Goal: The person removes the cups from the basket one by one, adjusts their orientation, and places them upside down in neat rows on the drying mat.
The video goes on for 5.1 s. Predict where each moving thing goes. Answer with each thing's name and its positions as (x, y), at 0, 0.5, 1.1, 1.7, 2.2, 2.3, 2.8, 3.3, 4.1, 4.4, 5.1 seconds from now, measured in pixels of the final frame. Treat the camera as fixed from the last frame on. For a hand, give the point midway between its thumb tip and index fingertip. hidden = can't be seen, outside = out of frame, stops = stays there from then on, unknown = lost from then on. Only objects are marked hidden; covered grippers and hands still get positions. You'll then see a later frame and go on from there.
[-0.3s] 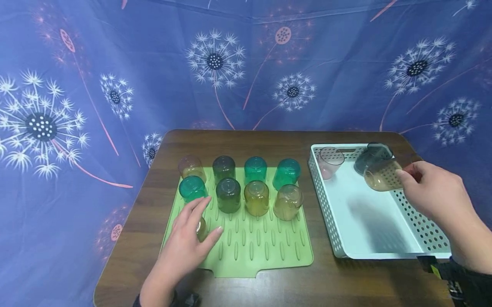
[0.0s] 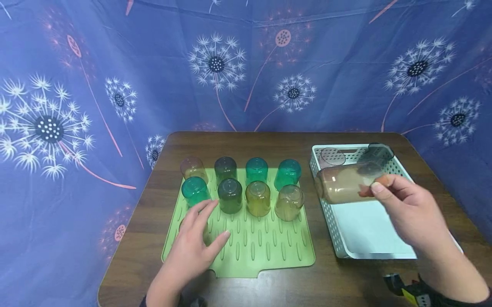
amber translucent cup: (347, 184) (265, 241) (247, 240) (236, 233) (232, 230) stops
pink translucent cup: (331, 160) (331, 160) (331, 160) (331, 160) (331, 160) (330, 163) (332, 169) (360, 145) (285, 236) (282, 239) (275, 234)
left hand: (224, 219) (262, 249) (255, 241) (244, 231) (246, 229) (247, 228) (248, 226) (250, 224) (284, 249) (285, 246) (282, 237)
right hand: (373, 190) (279, 235) (278, 238) (337, 195) (341, 167) (340, 169) (345, 173) (384, 152) (304, 238) (298, 241) (323, 215)

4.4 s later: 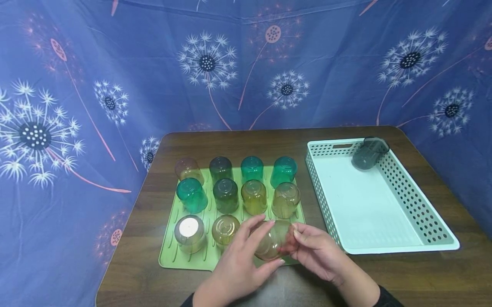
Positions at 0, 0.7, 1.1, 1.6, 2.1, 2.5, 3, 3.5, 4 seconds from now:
pink translucent cup: (273, 240) (267, 234) (268, 229) stops
dark gray translucent cup: (370, 153) (370, 153) (370, 153) (366, 154) (364, 154) (369, 153) (340, 168) (296, 229) (291, 229)
left hand: (280, 245) (278, 236) (276, 230) (277, 230) (280, 227) (281, 227) (288, 231) (294, 240) (301, 235)
right hand: (294, 239) (318, 212) (343, 189) (376, 145) (373, 152) (376, 149) (351, 179) (309, 230) (305, 228)

